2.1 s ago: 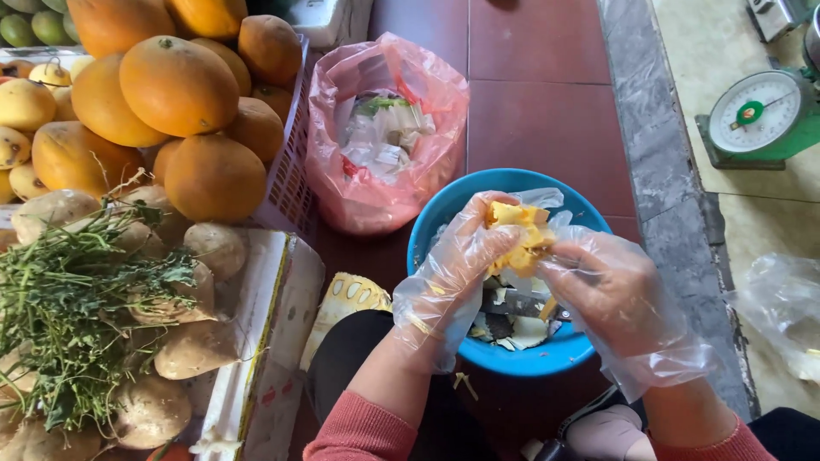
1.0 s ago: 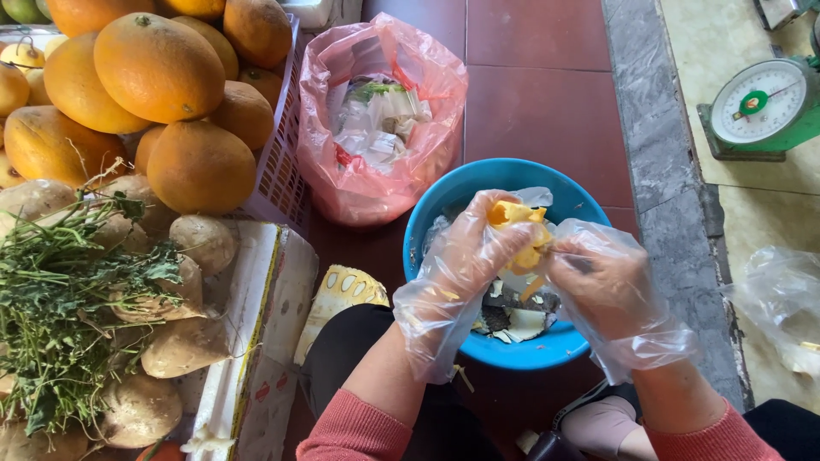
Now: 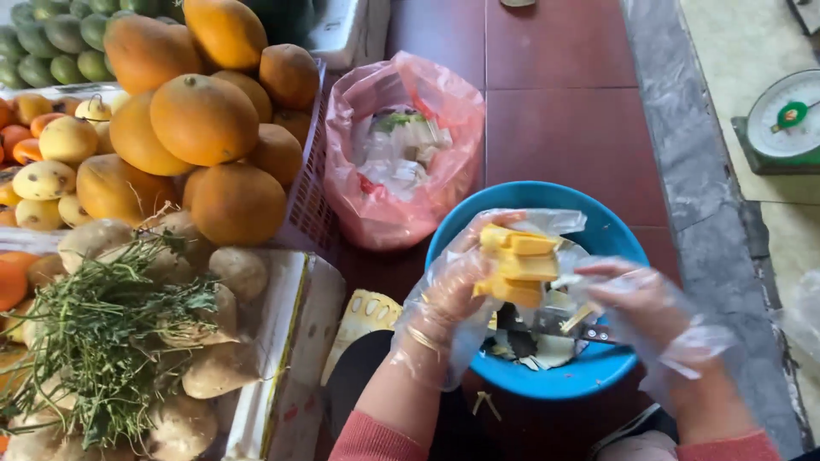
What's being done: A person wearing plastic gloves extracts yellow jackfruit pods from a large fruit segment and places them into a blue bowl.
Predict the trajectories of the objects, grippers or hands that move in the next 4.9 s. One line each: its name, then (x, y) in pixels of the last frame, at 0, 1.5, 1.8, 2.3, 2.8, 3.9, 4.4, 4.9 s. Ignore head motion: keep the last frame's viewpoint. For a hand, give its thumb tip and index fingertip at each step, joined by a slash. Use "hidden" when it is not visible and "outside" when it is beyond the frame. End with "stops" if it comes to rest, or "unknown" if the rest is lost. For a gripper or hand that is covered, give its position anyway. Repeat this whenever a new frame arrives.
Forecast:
cluster of yellow jackfruit pods: (518, 264) (535, 258) (512, 265) (530, 250) (567, 274) (660, 350) outside outside
left hand: (497, 264)/(517, 212) (515, 237)/(511, 194) (505, 226)/(489, 188) (510, 228)/(506, 200) (531, 237)/(526, 200) (637, 266)/(630, 257) (593, 237)/(582, 229) (611, 265)/(595, 259)
right hand: (582, 302)/(571, 282) (641, 259)/(620, 238) (582, 304)/(592, 251) (625, 212)/(586, 227) (603, 267)/(565, 238) (744, 354)/(684, 275) outside outside

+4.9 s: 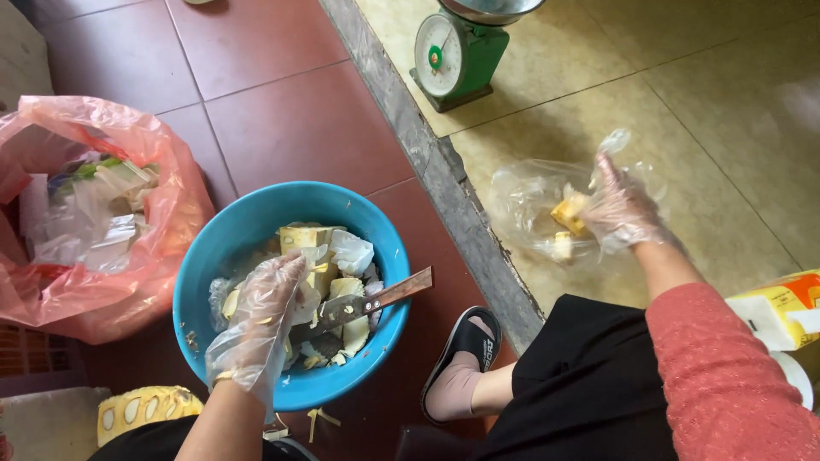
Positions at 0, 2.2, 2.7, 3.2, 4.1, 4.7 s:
small single jackfruit pod: (561, 246) (561, 246) (565, 231) (535, 243) (436, 282) (390, 311)
left hand: (313, 261)/(309, 257) (305, 236)/(285, 206) (340, 224)/(318, 208) (482, 245)/(475, 217) (454, 284)/(438, 259) (384, 301)/(378, 293)
right hand: (572, 210)/(596, 156) (532, 186)/(536, 191) (569, 224)/(569, 219) (599, 193)/(618, 179) (442, 263)/(448, 255) (396, 285)/(389, 285)

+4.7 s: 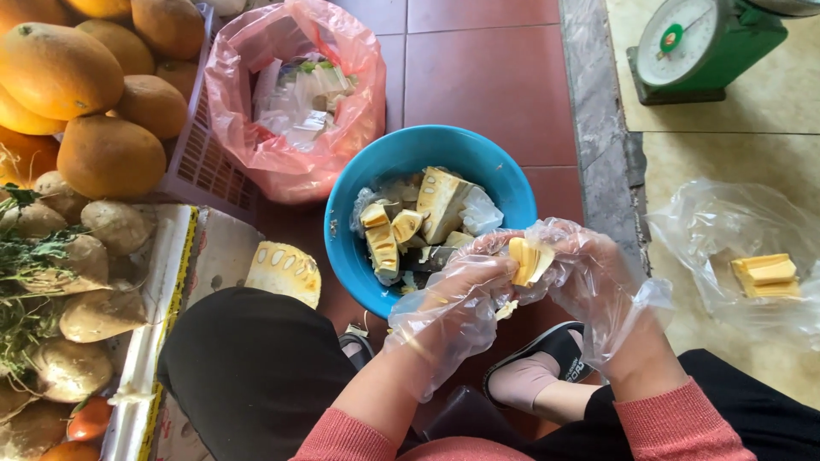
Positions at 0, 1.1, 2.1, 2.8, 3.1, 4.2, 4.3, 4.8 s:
small single jackfruit pod: (529, 261) (470, 258) (395, 229) (419, 235) (408, 229) (562, 241) (662, 232) (782, 262)
left hand: (528, 250)/(522, 242) (455, 244)/(453, 238) (387, 233)/(396, 228) (396, 225)/(413, 228) (388, 224)/(398, 218) (480, 264)/(498, 223) (485, 264)/(493, 222) (486, 262)/(489, 226)
right hand: (544, 241)/(538, 238) (468, 242)/(474, 240) (443, 231)/(442, 227) (502, 210)/(502, 194) (475, 174)/(469, 168) (555, 241)/(565, 216) (655, 228)/(671, 210) (797, 245)/(806, 254)

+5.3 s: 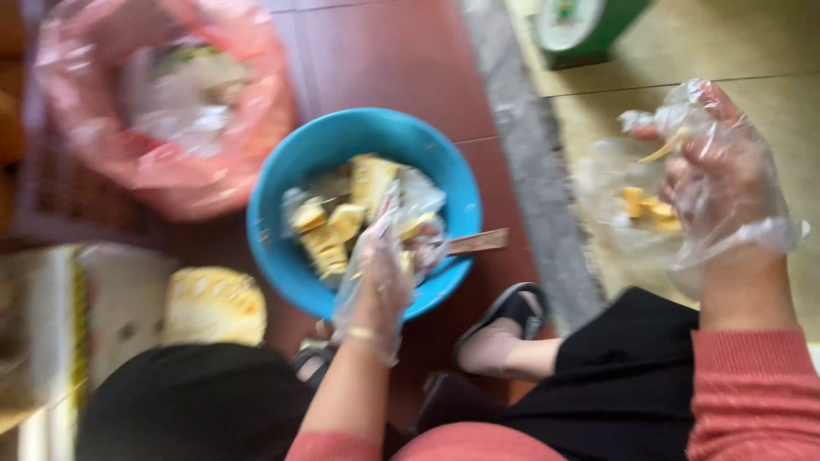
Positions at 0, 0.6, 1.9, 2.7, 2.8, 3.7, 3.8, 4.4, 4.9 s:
jackfruit chunk with pale fibres: (346, 222) (346, 222) (346, 222) (319, 219) (334, 211) (352, 242) (360, 241) (346, 258) (347, 258)
left hand: (394, 198)/(408, 200) (275, 239)/(315, 218) (148, 244)/(130, 226) (117, 232)/(121, 224) (127, 226)/(143, 213) (305, 239)/(329, 227) (311, 238)/(331, 234) (284, 261)/(319, 233) (270, 271)/(309, 231)
right hand: (682, 146)/(693, 97) (336, 327)/(335, 257) (392, 199)/(409, 151) (318, 220)/(318, 210) (338, 207)/(332, 204) (408, 222)/(398, 180) (411, 237)/(396, 195) (362, 285)/(341, 268) (364, 278)/(335, 269)

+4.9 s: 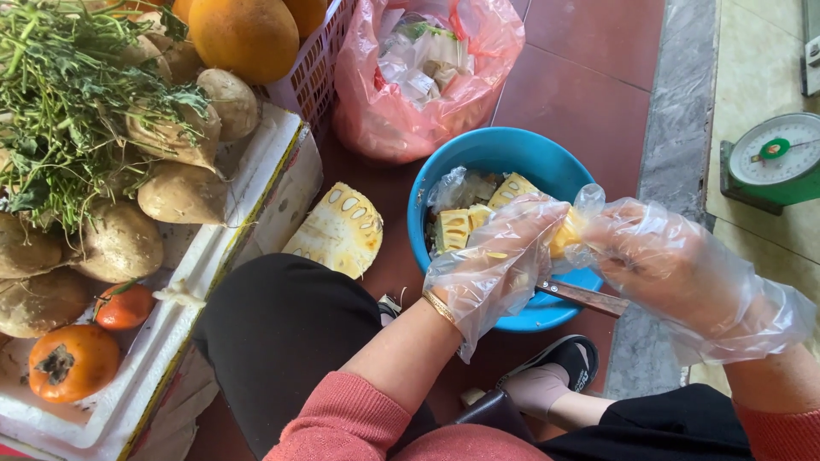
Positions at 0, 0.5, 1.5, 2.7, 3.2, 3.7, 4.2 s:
jackfruit chunk with pale fibres: (566, 232) (545, 239) (548, 262) (592, 216) (587, 225) (650, 227) (684, 206)
left hand: (558, 204)/(551, 195) (554, 209)/(561, 201) (568, 231)/(581, 218) (534, 202)/(542, 196) (547, 192)/(542, 203) (600, 209)/(580, 202) (636, 235)/(595, 174)
right hand: (597, 251)/(581, 232) (595, 245)/(585, 236) (631, 232)/(621, 220) (568, 239)/(584, 225) (619, 246)/(636, 236) (598, 239)/(601, 232) (586, 230)/(582, 227)

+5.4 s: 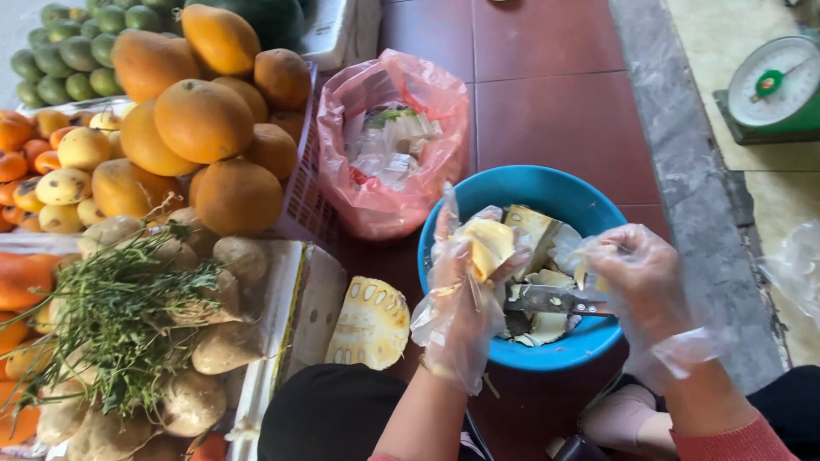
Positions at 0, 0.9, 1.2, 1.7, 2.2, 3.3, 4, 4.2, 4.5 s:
jackfruit chunk with pale fibres: (488, 246) (505, 251) (512, 252) (517, 256) (515, 258) (515, 253) (533, 269) (486, 264) (475, 280)
left hand: (472, 234)/(450, 201) (493, 230)/(489, 225) (505, 232)/(498, 222) (505, 243)/(508, 231) (503, 247)/(506, 235) (498, 241)/(493, 227) (526, 276)/(505, 207) (461, 252)/(463, 200) (460, 257)/(466, 204)
right hand: (593, 256)/(594, 251) (560, 263)/(555, 240) (533, 273)/(530, 252) (537, 265)/(545, 270) (540, 279)/(539, 265) (592, 232)/(596, 224) (571, 232)/(573, 227) (596, 238)/(605, 233) (552, 273)/(566, 240)

